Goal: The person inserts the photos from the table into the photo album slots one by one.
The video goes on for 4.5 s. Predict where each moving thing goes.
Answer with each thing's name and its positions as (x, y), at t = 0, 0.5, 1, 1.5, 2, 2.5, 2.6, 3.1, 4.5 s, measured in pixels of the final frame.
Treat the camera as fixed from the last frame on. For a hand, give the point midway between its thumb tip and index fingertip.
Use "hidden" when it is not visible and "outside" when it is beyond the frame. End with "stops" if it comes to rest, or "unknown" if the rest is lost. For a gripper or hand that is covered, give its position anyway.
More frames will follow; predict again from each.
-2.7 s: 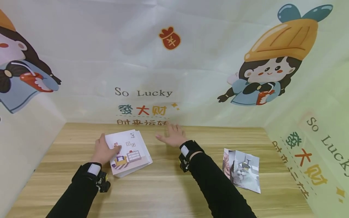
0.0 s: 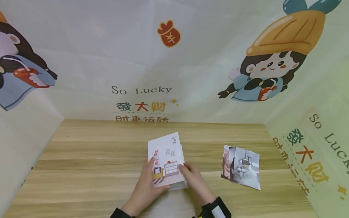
white photo album with illustrated cover: (166, 162) (165, 165) (148, 166) stops
gray-toned photo of a white cat: (246, 168) (246, 168) (246, 168) (245, 167) (245, 167) (245, 167) (244, 166) (242, 165) (159, 122)
left hand: (158, 167) (149, 169) (126, 173) (103, 178) (116, 168) (147, 148) stops
right hand: (177, 160) (178, 159) (202, 156) (244, 157) (247, 158) (245, 156) (244, 155) (241, 155) (171, 120)

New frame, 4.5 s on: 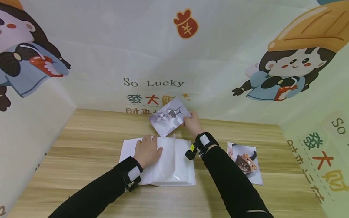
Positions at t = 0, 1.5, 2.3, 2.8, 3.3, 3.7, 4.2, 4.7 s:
gray-toned photo of a white cat: (170, 117) (172, 128) (169, 145) (169, 158) (169, 159) (169, 157) hidden hidden
left hand: (156, 140) (166, 109) (163, 127) (162, 137) (162, 137) (162, 134) (157, 128) (130, 133)
right hand: (180, 115) (175, 115) (171, 125) (170, 137) (171, 135) (177, 139) (159, 146) (139, 167)

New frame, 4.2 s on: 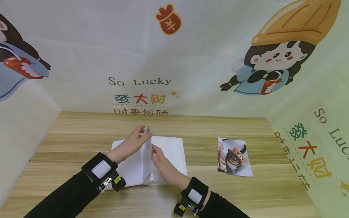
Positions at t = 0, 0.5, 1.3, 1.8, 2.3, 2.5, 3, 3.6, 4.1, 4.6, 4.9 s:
white photo album with illustrated cover: (145, 162) (144, 161) (144, 161) (152, 161) (167, 163) stops
photo of a dark cat in an orange hat: (236, 157) (236, 157) (236, 157) (236, 158) (235, 157) (235, 157) (241, 150) (198, 113) (162, 115) (160, 119) (159, 124)
left hand: (146, 127) (119, 134) (127, 145) (135, 145) (149, 145) (149, 145) (151, 142) stops
right hand: (149, 145) (129, 168) (144, 163) (226, 143) (229, 146) (230, 147) (238, 135) (200, 104) (171, 108) (169, 115) (169, 118)

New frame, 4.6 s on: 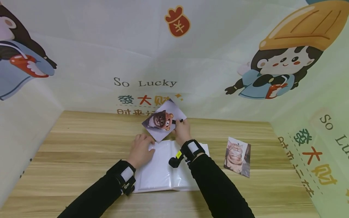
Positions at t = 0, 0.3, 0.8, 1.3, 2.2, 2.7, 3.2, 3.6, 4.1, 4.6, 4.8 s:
photo of a dark cat in an orange hat: (164, 121) (164, 126) (161, 131) (160, 128) (157, 139) (158, 142) (157, 148) (157, 158) (156, 158) (157, 165) (157, 165)
left hand: (151, 144) (151, 144) (150, 142) (147, 141) (146, 137) (154, 120) (150, 128) (150, 136) (153, 136) (153, 143) (153, 143)
right hand: (172, 117) (172, 119) (168, 122) (166, 116) (161, 125) (164, 120) (159, 128) (157, 136) (159, 179) unknown

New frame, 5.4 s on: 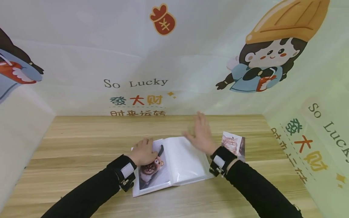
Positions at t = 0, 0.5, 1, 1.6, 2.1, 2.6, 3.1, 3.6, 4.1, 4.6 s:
photo of a ginger cat: (233, 148) (232, 150) (226, 150) (212, 121) (178, 113) (177, 118) (179, 117) (180, 121) (181, 124) (181, 124)
left hand: (152, 142) (167, 141) stops
right hand: (184, 123) (237, 134) (223, 140) (210, 107) (183, 107) (183, 113) (183, 113) unknown

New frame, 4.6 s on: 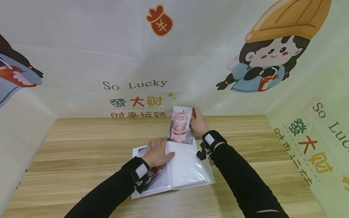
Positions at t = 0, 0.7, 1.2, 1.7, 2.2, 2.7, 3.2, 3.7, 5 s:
white photo album with illustrated cover: (170, 165) (169, 165) (170, 165) (170, 165) (170, 165) (170, 165) (170, 165) (169, 166) (185, 161)
photo of a ginger cat: (182, 125) (179, 129) (179, 134) (180, 138) (182, 148) (185, 160) (185, 162) stops
left hand: (167, 142) (166, 141) (168, 115) (170, 121) (171, 127) (171, 139) (170, 141) (153, 141) (164, 132)
right hand: (186, 113) (182, 115) (180, 121) (177, 118) (176, 127) (177, 137) (176, 139) (175, 153) (187, 130)

